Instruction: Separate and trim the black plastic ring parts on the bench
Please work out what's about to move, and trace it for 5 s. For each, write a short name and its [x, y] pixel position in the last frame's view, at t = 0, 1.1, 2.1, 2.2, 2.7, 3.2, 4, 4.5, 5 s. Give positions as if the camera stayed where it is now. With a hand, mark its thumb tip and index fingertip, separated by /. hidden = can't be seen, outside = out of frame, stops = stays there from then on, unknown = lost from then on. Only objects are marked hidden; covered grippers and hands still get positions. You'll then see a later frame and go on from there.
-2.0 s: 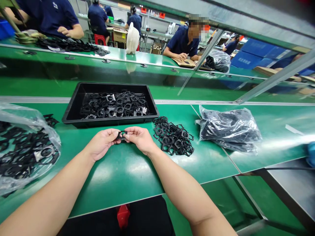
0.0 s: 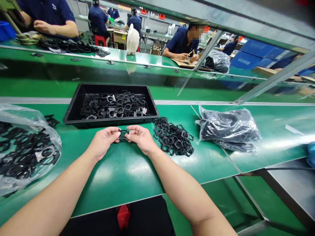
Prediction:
left hand: [122, 133]/[121, 130] [124, 136]/[128, 136] [122, 135]/[126, 130] [122, 136]/[126, 130] [122, 135]/[128, 134] [125, 136]/[126, 131] [125, 140]/[129, 135] [122, 132]/[122, 128] [122, 132]/[123, 131]
right hand: [125, 136]/[127, 129] [127, 135]/[127, 137] [128, 134]/[129, 135] [128, 134]/[129, 135] [128, 133]/[127, 127] [129, 131]/[128, 131] [128, 134]/[127, 132] [127, 135]/[126, 134] [129, 130]/[130, 127]

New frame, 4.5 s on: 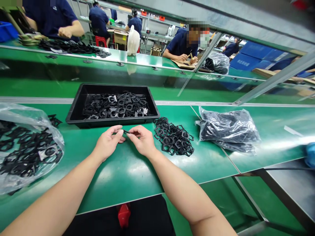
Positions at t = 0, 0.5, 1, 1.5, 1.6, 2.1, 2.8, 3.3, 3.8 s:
black plastic ring part: [122, 132] [126, 133] [126, 138] [125, 112] hidden hidden hidden hidden hidden
black plastic ring plate: hidden hidden hidden hidden hidden hidden [44, 150] [73, 139] [121, 132]
thin black ring: hidden hidden hidden hidden hidden [154, 129] [151, 133] [145, 134] [131, 130]
left hand: [123, 131]/[123, 128] [124, 132]/[124, 131] [126, 137]/[124, 135] [118, 130]/[119, 129] [119, 131]/[120, 130] [121, 134]/[121, 132] [50, 155]/[51, 146] [81, 146]/[77, 133] [125, 131]/[123, 126]
right hand: [128, 134]/[127, 133] [130, 130]/[131, 127] [127, 137]/[130, 136] [123, 107]/[126, 108] [123, 103]/[126, 103] [153, 131]/[153, 131] [149, 132]/[146, 129] [149, 132]/[143, 129] [133, 127]/[131, 127]

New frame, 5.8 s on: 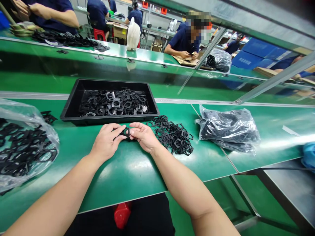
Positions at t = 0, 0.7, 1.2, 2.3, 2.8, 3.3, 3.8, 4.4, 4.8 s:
left hand: [124, 136]/[127, 127] [124, 130]/[125, 131] [123, 131]/[125, 133] [122, 130]/[123, 130] [124, 131]/[127, 129] [124, 132]/[128, 132] [126, 134]/[130, 133] [128, 136]/[130, 134] [125, 133]/[128, 127]
right hand: [130, 132]/[130, 126] [127, 134]/[128, 128] [127, 135]/[127, 130] [126, 133]/[128, 128] [128, 133]/[127, 130] [129, 132]/[126, 130] [129, 132]/[129, 134] [129, 133]/[130, 135] [130, 131]/[133, 130]

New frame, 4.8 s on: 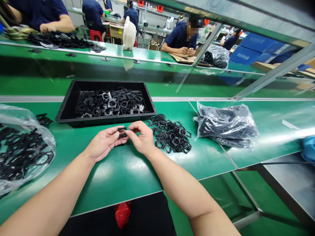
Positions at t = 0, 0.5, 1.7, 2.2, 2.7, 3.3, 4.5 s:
left hand: [121, 133]/[125, 127] [122, 135]/[125, 130] [124, 136]/[126, 131] [122, 136]/[126, 134] stops

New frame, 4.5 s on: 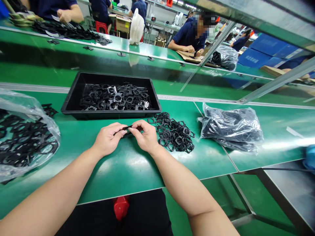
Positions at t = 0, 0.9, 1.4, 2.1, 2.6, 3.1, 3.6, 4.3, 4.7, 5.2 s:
black plastic ring plate: [126, 130] [125, 129] [123, 127] [126, 129] [125, 132] [122, 128] [133, 104] hidden hidden hidden
thin black ring: [127, 130] [126, 129] [124, 126] [126, 129] [125, 132] [122, 128] [133, 104] hidden hidden hidden
black plastic ring plate: hidden hidden hidden hidden hidden hidden hidden hidden [43, 138] [27, 137]
left hand: [125, 130]/[130, 129] [127, 132]/[128, 128] [125, 129]/[126, 127] [124, 126]/[121, 119] [123, 130]/[118, 123] [119, 125]/[114, 120] [114, 120]/[112, 117] [104, 125]/[103, 120] [51, 145]/[52, 134] [39, 139]/[31, 141]
right hand: [130, 128]/[132, 128] [131, 128]/[129, 129] [134, 123]/[134, 120] [130, 127]/[131, 126] [128, 130]/[129, 130] [122, 128]/[127, 127] [133, 109]/[133, 107] [149, 122]/[148, 120] [151, 122]/[147, 114] [144, 127]/[143, 119]

